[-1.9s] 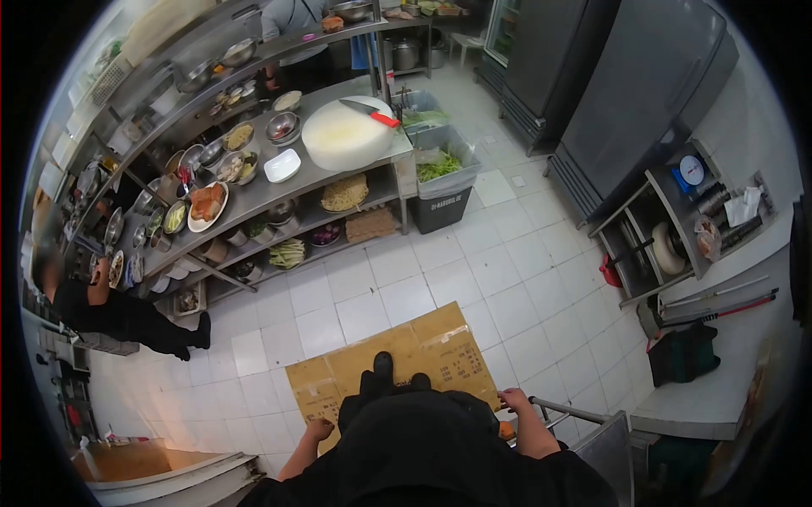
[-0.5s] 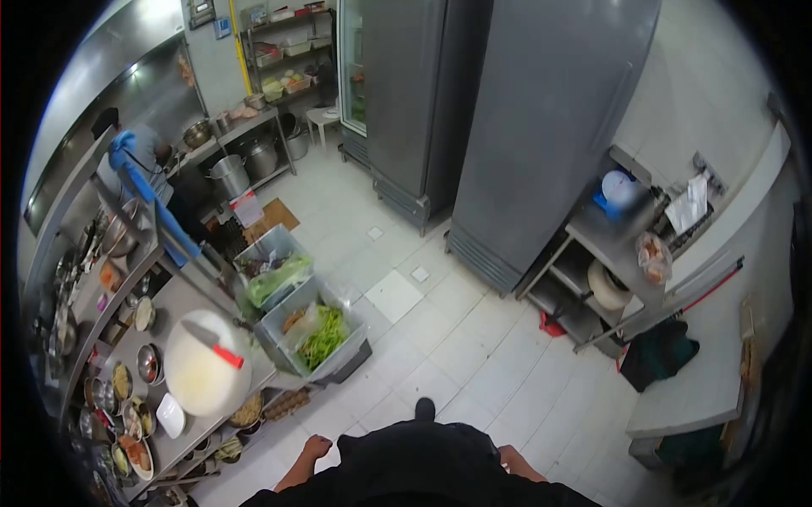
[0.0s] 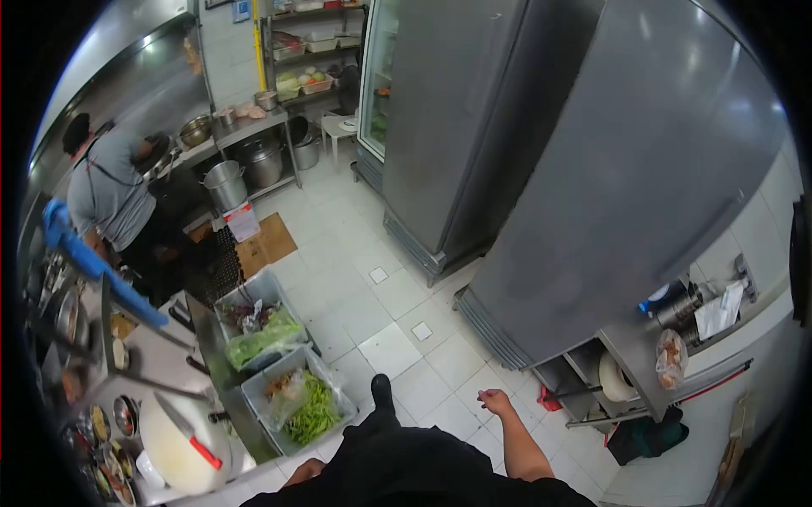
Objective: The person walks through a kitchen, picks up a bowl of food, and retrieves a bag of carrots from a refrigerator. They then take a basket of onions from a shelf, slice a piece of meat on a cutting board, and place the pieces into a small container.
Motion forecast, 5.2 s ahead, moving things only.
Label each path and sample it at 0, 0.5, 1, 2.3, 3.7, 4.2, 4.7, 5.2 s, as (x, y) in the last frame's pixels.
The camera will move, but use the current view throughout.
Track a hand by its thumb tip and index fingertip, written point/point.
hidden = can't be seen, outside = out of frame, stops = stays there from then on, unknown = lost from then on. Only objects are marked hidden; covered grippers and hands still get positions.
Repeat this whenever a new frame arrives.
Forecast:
glass refrigerator door: (377, 79) (377, 79) (377, 79) (419, 50) (321, 33) (331, 30) stops
left hand: (328, 466)/(327, 468) (292, 293)/(294, 303) (335, 319)/(339, 323) (269, 169)/(269, 171) (282, 52)/(270, 54) stops
right hand: (479, 393)/(479, 400) (463, 350)/(464, 358) (379, 175)/(382, 179) (418, 25)/(427, 26) outside outside outside outside

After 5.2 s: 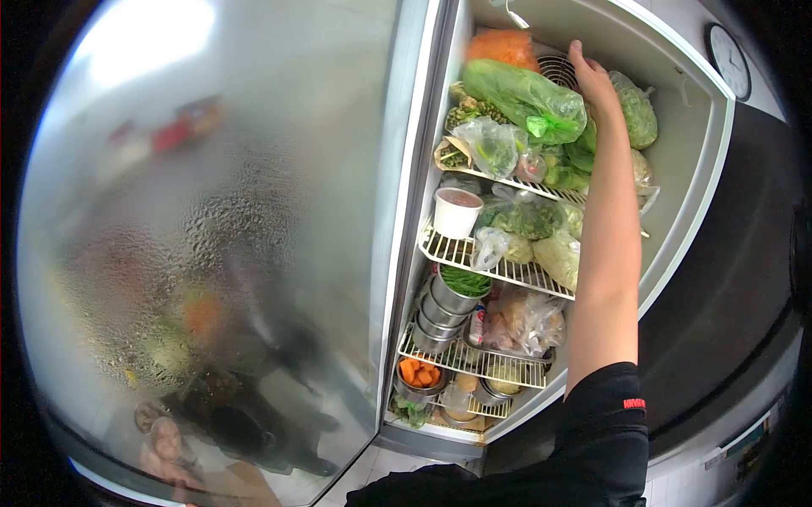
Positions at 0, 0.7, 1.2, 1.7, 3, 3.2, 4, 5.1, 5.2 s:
glass refrigerator door: (222, 241) (210, 256) (207, 254) (233, 410) (233, 410) (233, 410) (233, 410) (210, 309) (205, 309)
plastic bag of shredded carrots: (502, 51) (497, 46) (553, 49) (591, 266) (442, 455) (441, 455) (433, 445) (481, 43) (491, 47)
left hand: (190, 502)/(159, 496) (184, 503)/(163, 498) outside (465, 402)/(480, 327) (390, 454)/(417, 431) (395, 470)/(425, 441) (410, 459)/(383, 411) outside outside
right hand: (575, 43)/(577, 59) (496, 59)/(518, 52) (566, 47)/(580, 47) (602, 282)/(622, 273) (461, 471)/(452, 444) (454, 469)/(444, 437) (468, 471)/(469, 422) (506, 34)/(503, 39) (507, 34)/(502, 43)

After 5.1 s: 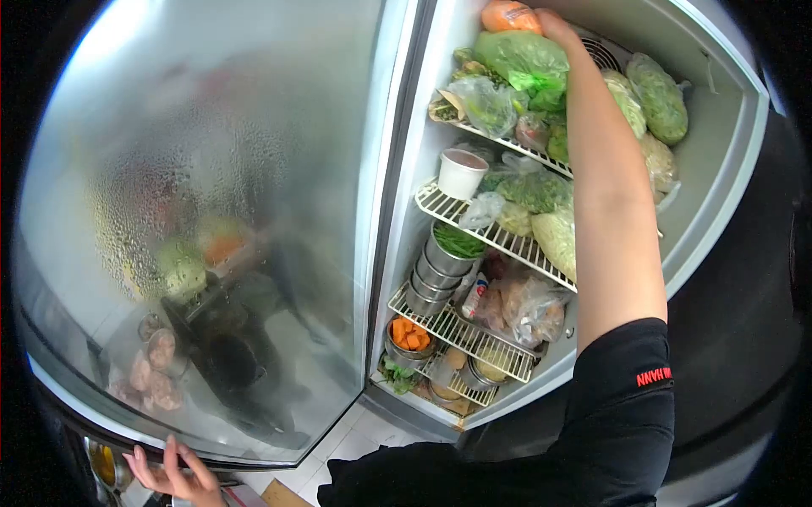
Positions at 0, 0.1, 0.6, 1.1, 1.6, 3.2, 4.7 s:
glass refrigerator door: (209, 215) (209, 217) (226, 244) (211, 276) (222, 301) (476, 293) (476, 293)
left hand: (171, 452)/(164, 440) (179, 451)/(174, 440) (177, 438)/(164, 432) (171, 451)/(125, 416) (203, 482)/(177, 448) (231, 460)/(231, 456) outside
right hand: (537, 11)/(536, 16) (534, 9)/(531, 18) (615, 55)/(613, 54) outside outside (409, 487)/(412, 487) (438, 466)/(444, 466)

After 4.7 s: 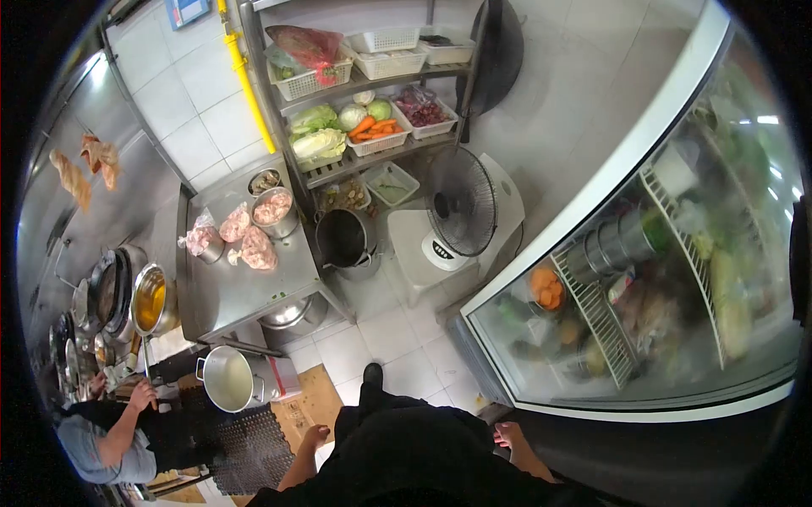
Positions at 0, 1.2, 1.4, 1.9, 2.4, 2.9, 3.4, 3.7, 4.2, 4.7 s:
left hand: (330, 430)/(327, 427) (282, 407)/(280, 405) (279, 399)/(277, 398) (325, 352)/(324, 349) (366, 289)/(367, 290) (381, 252)/(382, 260) (393, 144)/(394, 135) (381, 138)/(392, 130) (386, 132)/(390, 129) (409, 133)/(411, 136)
right hand: (494, 424)/(497, 425) (454, 411)/(456, 407) (451, 405)/(455, 399) (438, 308)/(445, 305) (423, 244)/(425, 246) (418, 161)/(414, 159) (413, 124)/(417, 127) (423, 127)/(425, 132) (422, 124)/(428, 129) (431, 126)/(434, 130)

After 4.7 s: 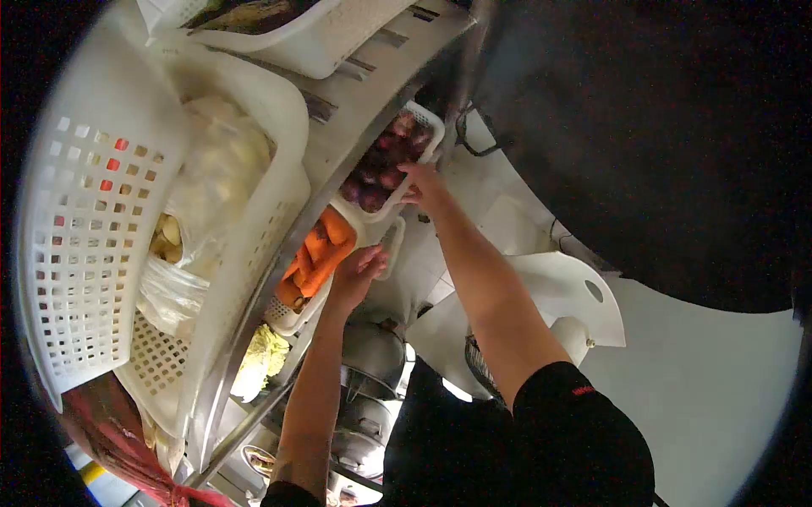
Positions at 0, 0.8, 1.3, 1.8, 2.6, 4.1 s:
white basket of red onions: (390, 161) (396, 144) (383, 161) (362, 313) outside outside
left hand: (378, 259)/(380, 248) (343, 183)/(342, 176) (337, 209)/(334, 194) (340, 374)/(327, 345) outside outside
right hand: (397, 174)/(402, 168) (396, 148)/(401, 145) (398, 177)/(401, 169) (397, 326)/(402, 303) outside outside

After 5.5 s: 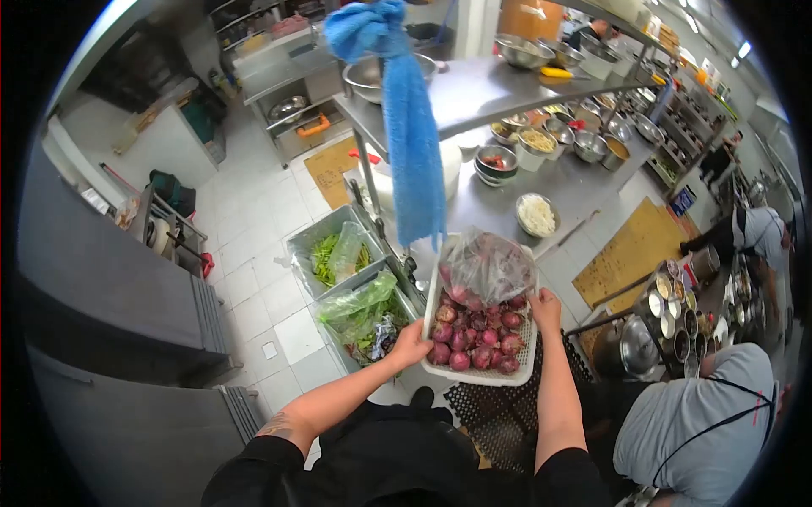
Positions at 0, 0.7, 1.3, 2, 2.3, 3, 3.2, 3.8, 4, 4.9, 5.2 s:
white basket of red onions: (482, 308) (521, 308) (503, 275) (487, 253) (484, 246) (462, 220) stops
left hand: (429, 342)/(432, 323) (480, 282)/(477, 276) (496, 225)/(495, 218) (463, 272)/(471, 260) (327, 360)/(336, 350) (151, 276)/(156, 270) (184, 304)/(188, 303) (196, 285)/(198, 287) (201, 218)/(202, 220) (299, 136)/(305, 138) (350, 108)/(354, 112)
right hand: (532, 297)/(537, 299) (572, 327)/(569, 337) (511, 323)/(504, 328) (518, 307)/(521, 308) (493, 291)/(502, 289) (364, 404)/(369, 417) (332, 361)/(338, 375) (289, 201)/(292, 211) (288, 222)/(291, 233) (346, 115)/(351, 119) (367, 118)/(371, 124)

